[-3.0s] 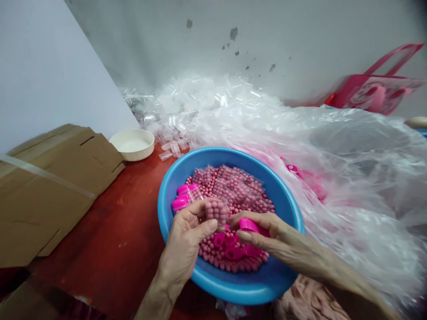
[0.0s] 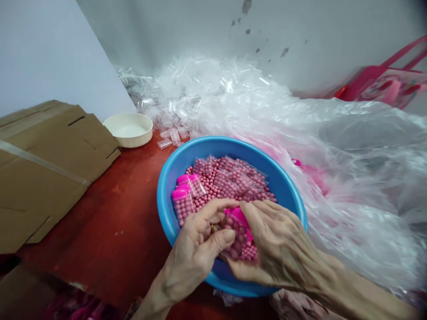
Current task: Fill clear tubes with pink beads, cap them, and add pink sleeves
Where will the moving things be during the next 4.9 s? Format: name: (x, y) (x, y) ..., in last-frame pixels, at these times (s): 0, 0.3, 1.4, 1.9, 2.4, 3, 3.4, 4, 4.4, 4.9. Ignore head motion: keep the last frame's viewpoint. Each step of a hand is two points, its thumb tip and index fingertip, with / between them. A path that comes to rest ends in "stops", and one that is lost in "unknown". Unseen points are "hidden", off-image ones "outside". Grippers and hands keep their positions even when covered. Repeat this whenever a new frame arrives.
clear tube of pink beads: (234, 238) (233, 244) (226, 232) (227, 230) (221, 223) (231, 227) (235, 225) stops
bright pink cap: (239, 217) (235, 222) (227, 212) (225, 207) (223, 201) (235, 209) (240, 206) stops
left hand: (237, 230)/(243, 204) (235, 235)/(241, 216) (225, 227)/(233, 199) (227, 222)/(230, 199) (220, 211)/(220, 192) (235, 231)/(233, 201) (233, 230)/(234, 197) (236, 232)/(237, 198) (238, 233)/(240, 201) (238, 236)/(237, 199)
right hand: (232, 242)/(239, 227) (236, 239)/(236, 231) (211, 239)/(219, 208) unknown

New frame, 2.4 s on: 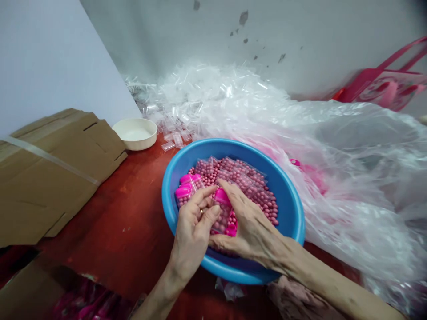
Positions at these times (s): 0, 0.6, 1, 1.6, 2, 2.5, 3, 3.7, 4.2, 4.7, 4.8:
clear tube of pink beads: (221, 216) (230, 220) (234, 217) (236, 218) (236, 219) (236, 218) (226, 229) (198, 205) (201, 205) (205, 203) (205, 203)
bright pink cap: (223, 196) (236, 204) (241, 201) (243, 202) (242, 203) (242, 204) (234, 213) (201, 191) (201, 193) (207, 188) (207, 188)
left hand: (220, 205)/(221, 188) (234, 223)/(232, 196) (232, 221)/(233, 192) (235, 224)/(236, 194) (237, 225)/(239, 196) (237, 227)/(236, 195) (232, 220)/(233, 203) (206, 193)/(205, 191) (203, 197)/(205, 192) unknown

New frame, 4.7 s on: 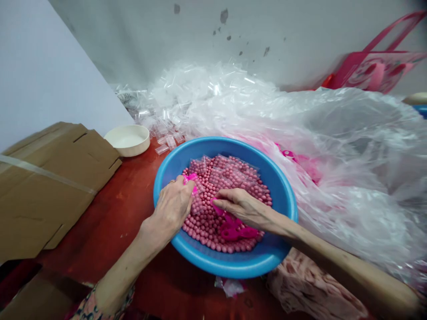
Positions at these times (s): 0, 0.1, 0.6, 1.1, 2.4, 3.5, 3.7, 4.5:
clear tube of pink beads: hidden hidden hidden hidden hidden (223, 184) (227, 183) (243, 222)
bright pink cap: (216, 206) (217, 208) (224, 197) (224, 205) (231, 203) (241, 201) (247, 188) (255, 209)
right hand: (212, 201)/(225, 212) (212, 203)/(223, 213) (222, 197)/(224, 202) (223, 208)/(222, 207) (232, 203)/(235, 210) (243, 204)/(244, 211) (249, 193)/(245, 193) (265, 215)/(244, 206)

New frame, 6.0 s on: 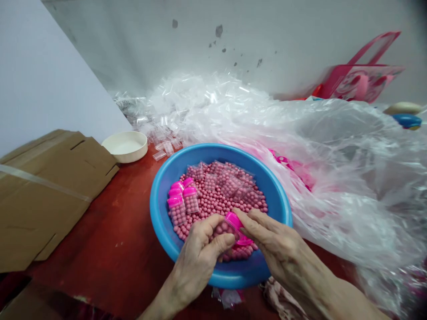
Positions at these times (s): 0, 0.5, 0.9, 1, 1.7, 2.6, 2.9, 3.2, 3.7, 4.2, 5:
clear tube of pink beads: (225, 231) (230, 235) (229, 235) (228, 235) (226, 239) (228, 234) (226, 235) (223, 235) (223, 235) (222, 244) (214, 251)
bright pink cap: (234, 220) (234, 218) (232, 219) (231, 219) (228, 220) (237, 219) (230, 217) (226, 216) (225, 217) (227, 223) (215, 228)
left hand: (236, 233)/(231, 243) (236, 234)/(245, 234) (229, 229)/(235, 221) (229, 230)/(235, 224) (228, 227)/(232, 213) (231, 228)/(231, 203) (226, 225)/(225, 200) (226, 223)/(226, 209) (228, 223)/(228, 211) (202, 209)/(224, 207) (208, 212)/(221, 223)
right hand: (258, 235)/(234, 215) (258, 225)/(228, 219) (263, 233)/(232, 218) (265, 234)/(234, 218) (226, 241)/(226, 216) (237, 226)/(230, 208) (226, 250)/(231, 207) (220, 252)/(227, 209) (219, 240)/(219, 201) (218, 252)/(215, 217) (202, 261)/(205, 222)

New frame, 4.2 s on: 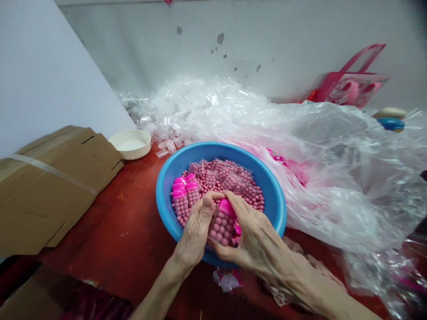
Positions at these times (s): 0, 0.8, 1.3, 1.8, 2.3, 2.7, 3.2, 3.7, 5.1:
clear tube of pink beads: (223, 226) (215, 227) (219, 215) (232, 223) (226, 224) (224, 213) (210, 193) (203, 194) hidden
bright pink cap: (228, 208) (216, 208) (225, 201) (242, 217) (230, 219) (234, 206) (213, 180) (204, 179) (224, 197)
left hand: (206, 195)/(225, 196) (211, 197)/(222, 208) (235, 213)/(231, 219) (245, 231)/(242, 242) (243, 232)/(245, 245) (233, 214)/(233, 220) (200, 187)/(203, 181) (207, 191)/(213, 186) (226, 180)/(233, 188)
right hand: (219, 234)/(217, 203) (205, 241)/(208, 208) (214, 230)/(221, 184) (218, 184)/(203, 210) (215, 197)/(205, 219) (225, 171)/(210, 199) (210, 185)/(222, 195) (206, 184)/(209, 191) (207, 235)/(215, 235)

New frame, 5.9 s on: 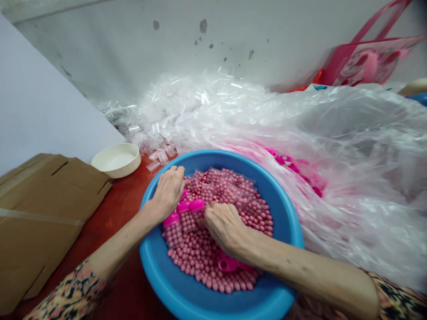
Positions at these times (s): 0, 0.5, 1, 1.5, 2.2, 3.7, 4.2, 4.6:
clear tube of pink beads: hidden hidden hidden (203, 208) (198, 229) (184, 233) stops
bright pink cap: hidden hidden hidden hidden hidden (219, 265) (211, 262) (211, 261)
right hand: (212, 224)/(208, 227) (218, 232)/(211, 234) (217, 221)/(218, 228) (196, 220)/(205, 222) (197, 247)/(185, 231) (234, 249)/(232, 260) (226, 257)/(223, 271) (224, 251)/(224, 266)

